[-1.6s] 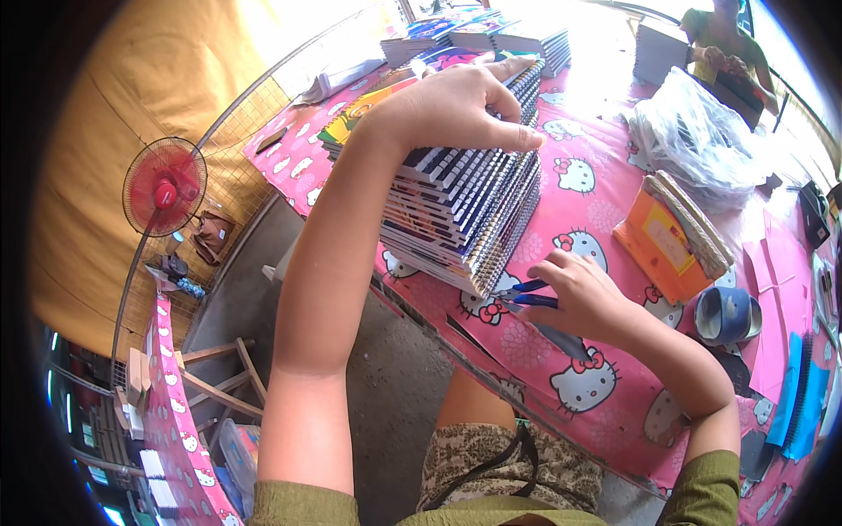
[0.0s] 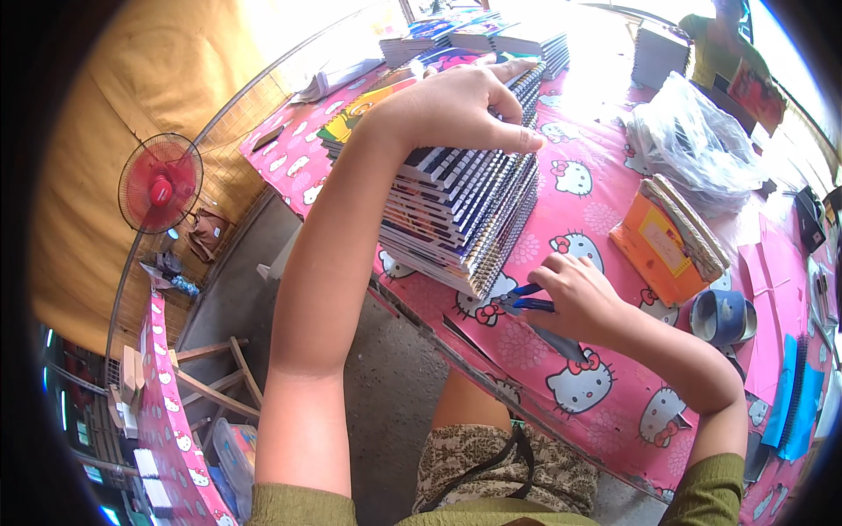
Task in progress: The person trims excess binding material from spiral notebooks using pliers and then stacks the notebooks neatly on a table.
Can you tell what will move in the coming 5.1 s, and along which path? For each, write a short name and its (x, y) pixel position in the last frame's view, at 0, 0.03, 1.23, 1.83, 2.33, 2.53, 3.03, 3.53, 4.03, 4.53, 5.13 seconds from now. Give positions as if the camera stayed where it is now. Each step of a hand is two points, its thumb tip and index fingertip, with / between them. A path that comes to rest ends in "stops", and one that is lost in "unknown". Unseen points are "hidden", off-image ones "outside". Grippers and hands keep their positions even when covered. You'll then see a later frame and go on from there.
blue-handled pliers: (524, 300) (523, 300) (518, 296) (585, 351) (597, 362) (604, 364) (605, 370) (602, 370) (636, 377) (658, 391) (658, 391)
left hand: (530, 151)/(507, 135) (530, 151)/(507, 135) (537, 148)/(506, 132) (529, 84)/(536, 51) (440, 12)/outside (311, 131)/(295, 113) (390, 228)/(387, 204) (390, 237)/(382, 217) (392, 237)/(389, 214) (411, 253)/(407, 229) (397, 248)/(401, 235)
right hand: (524, 316)/(540, 286) (524, 317)/(539, 285) (520, 304)/(538, 290) (593, 364)/(596, 331) (596, 378)/(617, 341) (600, 377)/(621, 341) (594, 387)/(618, 349) (595, 387)/(621, 351) (612, 400)/(657, 361) (623, 433)/(676, 399) (613, 420)/(667, 386)

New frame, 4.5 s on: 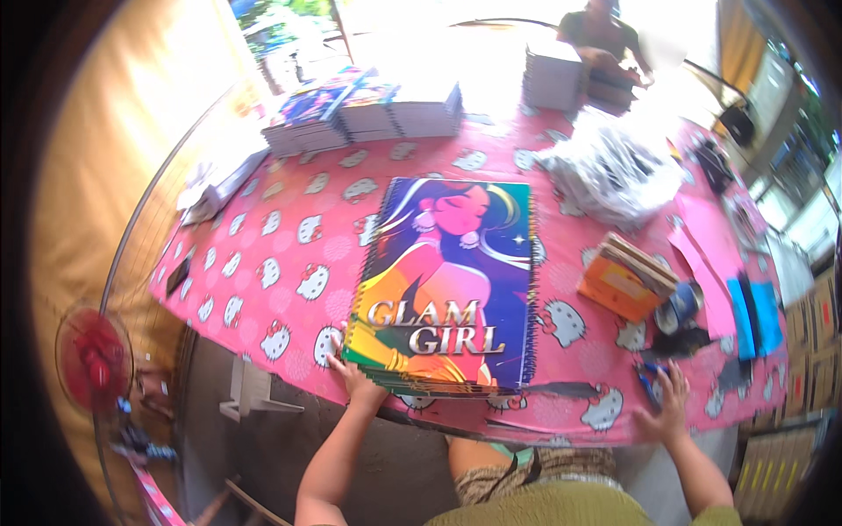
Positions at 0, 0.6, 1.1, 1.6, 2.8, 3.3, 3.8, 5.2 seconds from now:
notebook stack with blue, pink and yellow Glam Girl cover: (445, 283) (445, 283) (445, 283) (445, 283) (452, 290) (487, 261) (482, 271) (304, 335)
left hand: (394, 362)/(375, 339) (374, 361)/(369, 345) (379, 361)/(367, 347) (344, 373)/(335, 370) (359, 309)/(392, 302) (442, 308)/(432, 305) (437, 230)/(464, 231) (281, 379)/(287, 324)
right hand: (637, 413)/(663, 372) (627, 411)/(654, 369) (631, 411)/(660, 370) (628, 409)/(654, 367) (548, 297)/(507, 342) (573, 276)/(543, 312) (525, 201)/(495, 227) (309, 378)/(333, 282)

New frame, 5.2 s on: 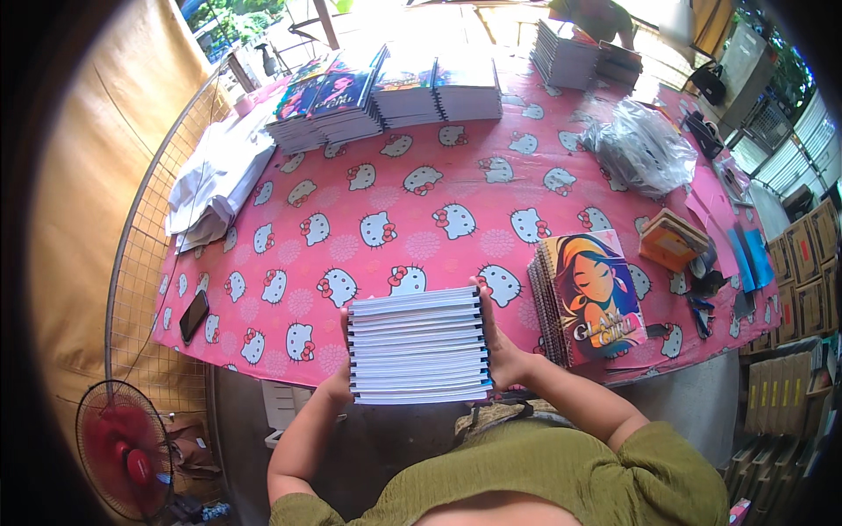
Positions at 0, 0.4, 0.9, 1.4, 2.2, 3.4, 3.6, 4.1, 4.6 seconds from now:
notebook stack with blue, pink and yellow Glam Girl cover: (418, 346) (429, 342) (422, 346) (432, 334) (419, 346) (544, 92) (552, 81) (541, 80) (516, 89)
left hand: (381, 399)/(370, 338) (377, 387)/(378, 343) (400, 379)/(385, 308) (392, 389)/(371, 317) (389, 389)/(391, 352) (545, 46)/(547, 53) (558, 48)/(560, 56) (539, 57)/(541, 63) (521, 27)/(516, 27)
right hand: (461, 388)/(490, 283) (482, 423)/(491, 292) (391, 390)/(374, 273) (505, 409)/(522, 302) (465, 383)/(483, 294) (585, 70)/(574, 77) (585, 72)/(574, 77) (566, 75)/(555, 76) (533, 72)/(528, 78)

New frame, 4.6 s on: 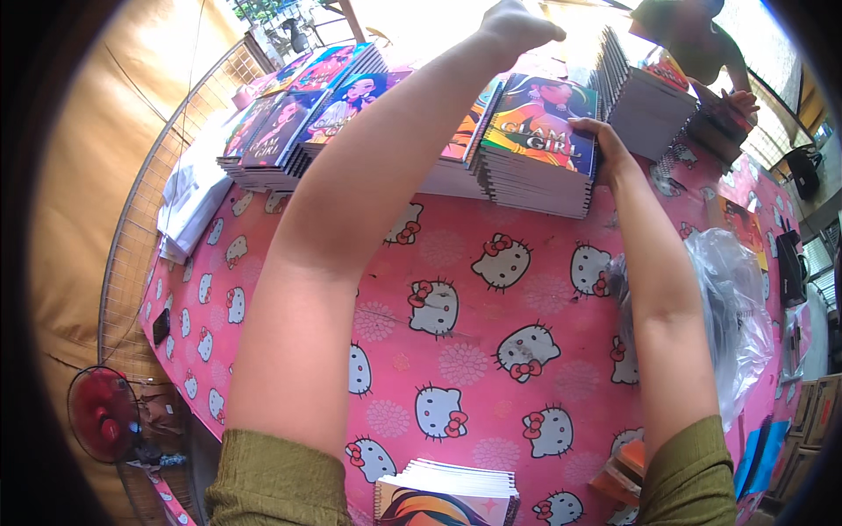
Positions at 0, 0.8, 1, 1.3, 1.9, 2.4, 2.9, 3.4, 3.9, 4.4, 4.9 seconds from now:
notebook stack with purple and pink Glam Girl cover: (342, 112) (342, 112) (342, 112) (342, 112) (342, 112) (342, 112) (342, 112) (342, 112) (342, 112) (342, 112) (363, 128)
left hand: (548, 35)/(542, 34) (533, 195)/(479, 168) (537, 202)/(478, 169) (531, 212)/(483, 172) (516, 210)/(486, 184) (509, 214)/(481, 190) (486, 259)/(439, 234) (374, 474)/(392, 438) (301, 386)/(302, 353) (335, 221)/(329, 193) (382, 190)/(352, 177)
right hand: (567, 120)/(559, 127) (613, 149)/(577, 172) (601, 180)/(578, 180) (561, 211)/(590, 182) (559, 221)/(587, 199) (558, 227)/(579, 202) (548, 251)/(578, 237) (538, 471)/(526, 442) (468, 468)/(498, 403) (392, 239)/(421, 221) (418, 196)/(438, 199)

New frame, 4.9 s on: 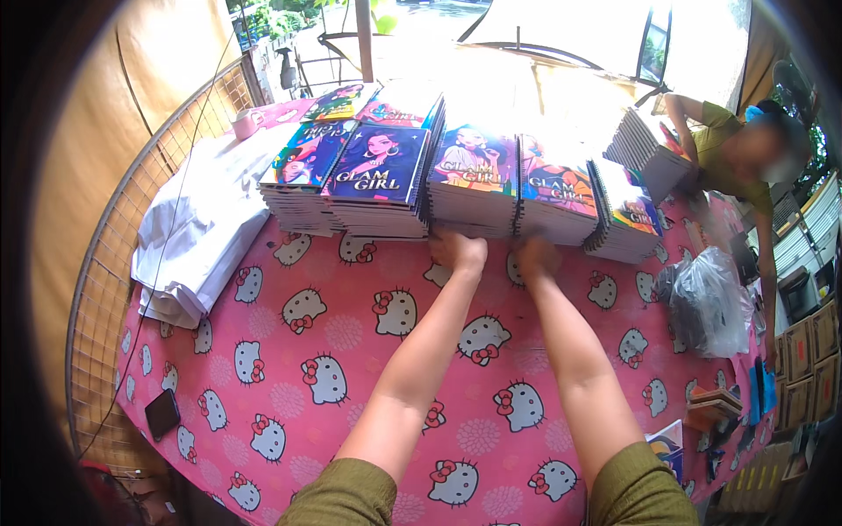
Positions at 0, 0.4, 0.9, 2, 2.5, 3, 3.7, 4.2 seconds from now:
left hand: (477, 237)/(439, 223) (470, 236)/(427, 218) (471, 243)/(431, 219) (466, 244)/(432, 212) (464, 255)/(435, 222) (460, 259)/(431, 226) (532, 268)/(520, 242) (549, 258)/(522, 225)
right hand: (513, 243)/(526, 246) (516, 235)/(528, 240) (523, 233)/(533, 238) (505, 250)/(516, 230) (505, 248)/(519, 236) (501, 255)/(514, 233) (582, 259)/(590, 248) (584, 255)/(591, 239)

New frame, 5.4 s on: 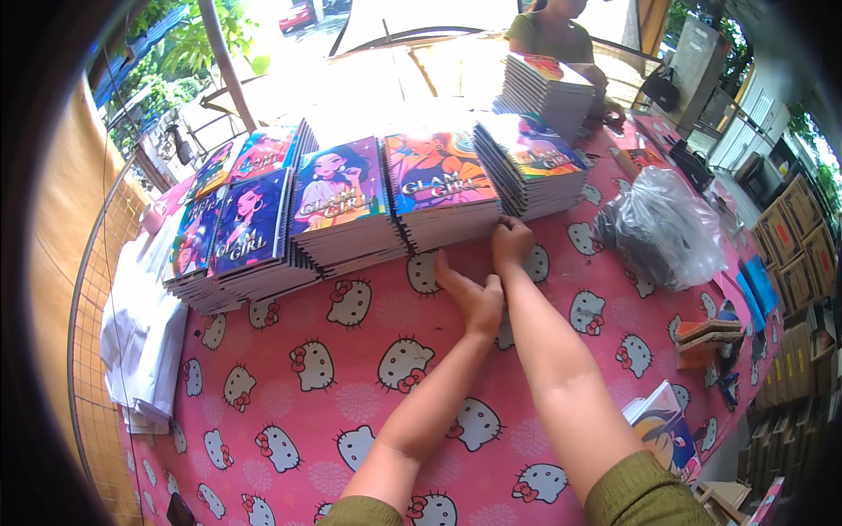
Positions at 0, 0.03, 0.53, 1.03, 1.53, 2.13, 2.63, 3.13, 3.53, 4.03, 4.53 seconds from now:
notebook stack with blue, pink and yellow Glam Girl cover: (533, 160) (533, 160) (523, 161) (530, 163) (526, 168) (548, 178) stops
notebook stack with orange-haired girl cover: (663, 431) (663, 431) (663, 431) (663, 431) (663, 431) (663, 431) (663, 431) (679, 479) (674, 476) (679, 477) (675, 512)
left hand: (482, 272)/(436, 253) (485, 275)/(443, 252) (530, 244)/(497, 220) (538, 239)/(493, 208) (549, 253)/(501, 225) (550, 256)/(505, 230) (552, 373)/(523, 356) (617, 457)/(609, 439) (604, 473)/(599, 449) (609, 473)/(597, 452) outside/(583, 493)
right hand: (506, 220)/(506, 212) (510, 217)/(509, 210) (573, 207)/(569, 193) (568, 209)/(561, 195) (566, 217)/(560, 203) (611, 153)/(582, 178) (699, 379)/(660, 414) (679, 380)/(621, 425) (664, 391)/(620, 432) (655, 444)/(622, 423) (639, 510)/(667, 425)

